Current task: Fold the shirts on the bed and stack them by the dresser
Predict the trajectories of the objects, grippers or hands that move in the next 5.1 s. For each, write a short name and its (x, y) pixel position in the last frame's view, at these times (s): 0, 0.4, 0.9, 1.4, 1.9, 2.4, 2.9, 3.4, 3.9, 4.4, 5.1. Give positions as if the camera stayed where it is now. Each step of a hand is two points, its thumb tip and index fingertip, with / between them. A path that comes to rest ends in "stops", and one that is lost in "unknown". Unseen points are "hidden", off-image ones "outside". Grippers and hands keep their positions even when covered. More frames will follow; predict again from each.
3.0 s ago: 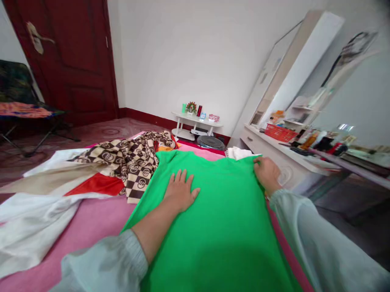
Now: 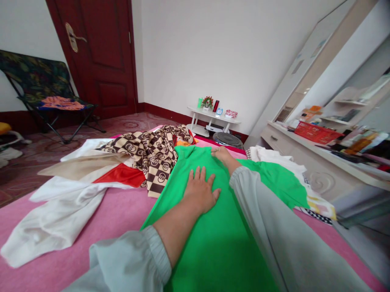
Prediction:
green T-shirt: (216, 223) (217, 223) (217, 226) (216, 233) (213, 233) (210, 231) (205, 227) (207, 229) (206, 228) (213, 238) (217, 264)
left hand: (222, 189)/(214, 175) (221, 189)/(210, 170) (222, 189)/(212, 171) (220, 188)/(211, 173) (217, 163)/(212, 155) (205, 161)/(200, 155) (182, 154)/(178, 149) (197, 161)/(193, 146) (185, 150)/(181, 148) (230, 184)/(230, 164) outside
right hand: (211, 154)/(209, 151) (213, 159)/(213, 151) (228, 167)/(232, 159) (223, 182)/(227, 171) stops

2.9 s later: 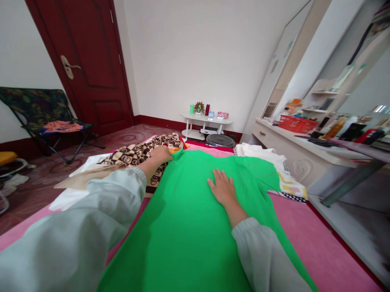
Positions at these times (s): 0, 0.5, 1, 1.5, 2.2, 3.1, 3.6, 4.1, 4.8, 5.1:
green T-shirt: (198, 221) (199, 221) (199, 222) (203, 227) (200, 243) (220, 224) (218, 221) (219, 213) (214, 203) (215, 201)
left hand: (172, 159)/(169, 155) (186, 164)/(181, 151) (175, 155)/(171, 154) (212, 179)/(212, 162) outside outside (212, 203)/(209, 185) (214, 204)/(212, 189) stops

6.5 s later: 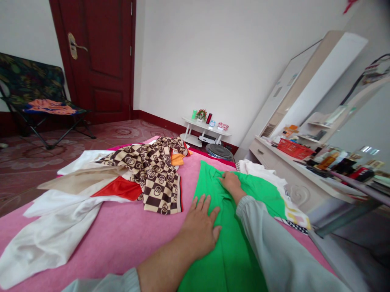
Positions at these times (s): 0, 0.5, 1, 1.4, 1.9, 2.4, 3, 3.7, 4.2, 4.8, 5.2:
green T-shirt: (230, 227) (231, 227) (229, 226) (231, 228) (232, 227) (232, 232) (236, 278) (238, 276) outside outside (233, 291)
left hand: (223, 226)/(220, 208) (224, 226)/(220, 208) (225, 226)/(220, 208) (224, 227)/(221, 208) (223, 227)/(221, 208) (223, 227)/(220, 209) (202, 205)/(209, 199) (235, 284)/(224, 265) (216, 268)/(214, 262) (229, 269)/(231, 275) (235, 273)/(235, 276)
right hand: (219, 178)/(223, 178) (222, 178)/(228, 181) (228, 176)/(230, 171) (231, 175)/(232, 174) (236, 176)/(237, 175) (231, 187)/(233, 182) (238, 247)/(231, 240) (226, 215)/(227, 201) (226, 216)/(226, 204) (230, 213)/(233, 197) (230, 214)/(232, 200)

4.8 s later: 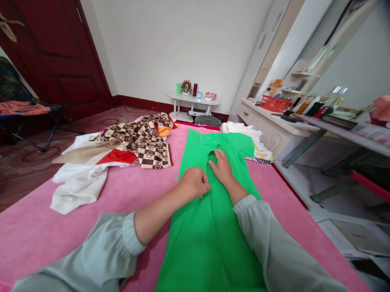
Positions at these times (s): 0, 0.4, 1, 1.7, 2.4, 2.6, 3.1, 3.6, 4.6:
green T-shirt: (212, 203) (212, 200) (207, 203) (216, 195) (222, 185) (223, 185) (210, 191) (210, 207) (204, 187)
left hand: (205, 186)/(207, 190) (210, 189)/(212, 191) (199, 172)/(199, 163) (203, 176)/(200, 165) (206, 178)/(206, 166) (207, 178)/(206, 166) (206, 178)/(206, 167) (206, 178)/(206, 168) (209, 179)/(211, 171)
right hand: (210, 161)/(213, 150) (211, 162)/(213, 153) (220, 220)/(204, 222) (217, 260)/(204, 243) (246, 149)/(251, 152) (249, 144)/(250, 146) (204, 140)/(206, 135) (255, 236)/(257, 226) (211, 180)/(213, 182)

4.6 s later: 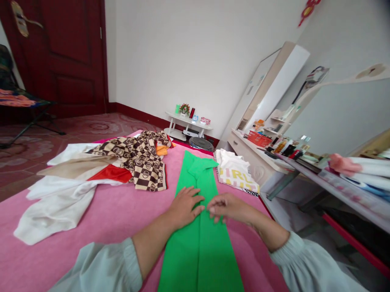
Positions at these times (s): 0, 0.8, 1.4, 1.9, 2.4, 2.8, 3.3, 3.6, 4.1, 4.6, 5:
green T-shirt: (199, 217) (197, 200) (197, 199) (200, 201) (201, 199) (201, 198) (201, 199) (201, 200) (202, 200) (199, 211) (199, 227)
left hand: (204, 208)/(205, 200) (203, 206)/(205, 199) (202, 206)/(205, 199) (202, 206)/(206, 199) (201, 206)/(205, 199) (201, 206)/(205, 199) (201, 207)/(205, 200) (200, 206)/(205, 199) (201, 207)/(205, 199) (194, 196)/(201, 193) (178, 216)/(194, 212)
right hand: (209, 211)/(209, 213) (201, 163)/(199, 158) (199, 158)/(198, 156) (215, 160)/(213, 157) (211, 160)/(212, 156) (210, 163)/(212, 158) (216, 172)/(213, 172) (215, 172)/(212, 172) (216, 171)/(211, 169) (224, 213)/(216, 202) (236, 274)/(219, 260)

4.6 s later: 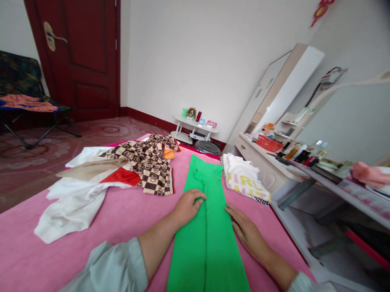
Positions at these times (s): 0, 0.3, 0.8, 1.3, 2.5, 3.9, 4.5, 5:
green T-shirt: (206, 217) (206, 235) (210, 240) (221, 233) (205, 203) (206, 206) (205, 201) (209, 203)
left hand: (201, 202)/(209, 199) (185, 221)/(201, 218) unknown
right hand: (233, 222)/(224, 209) (246, 290)/(228, 273) outside (243, 227)/(235, 234) (218, 185)/(219, 179) (200, 168)/(199, 163) (220, 200)/(219, 194) (232, 241)/(227, 241)

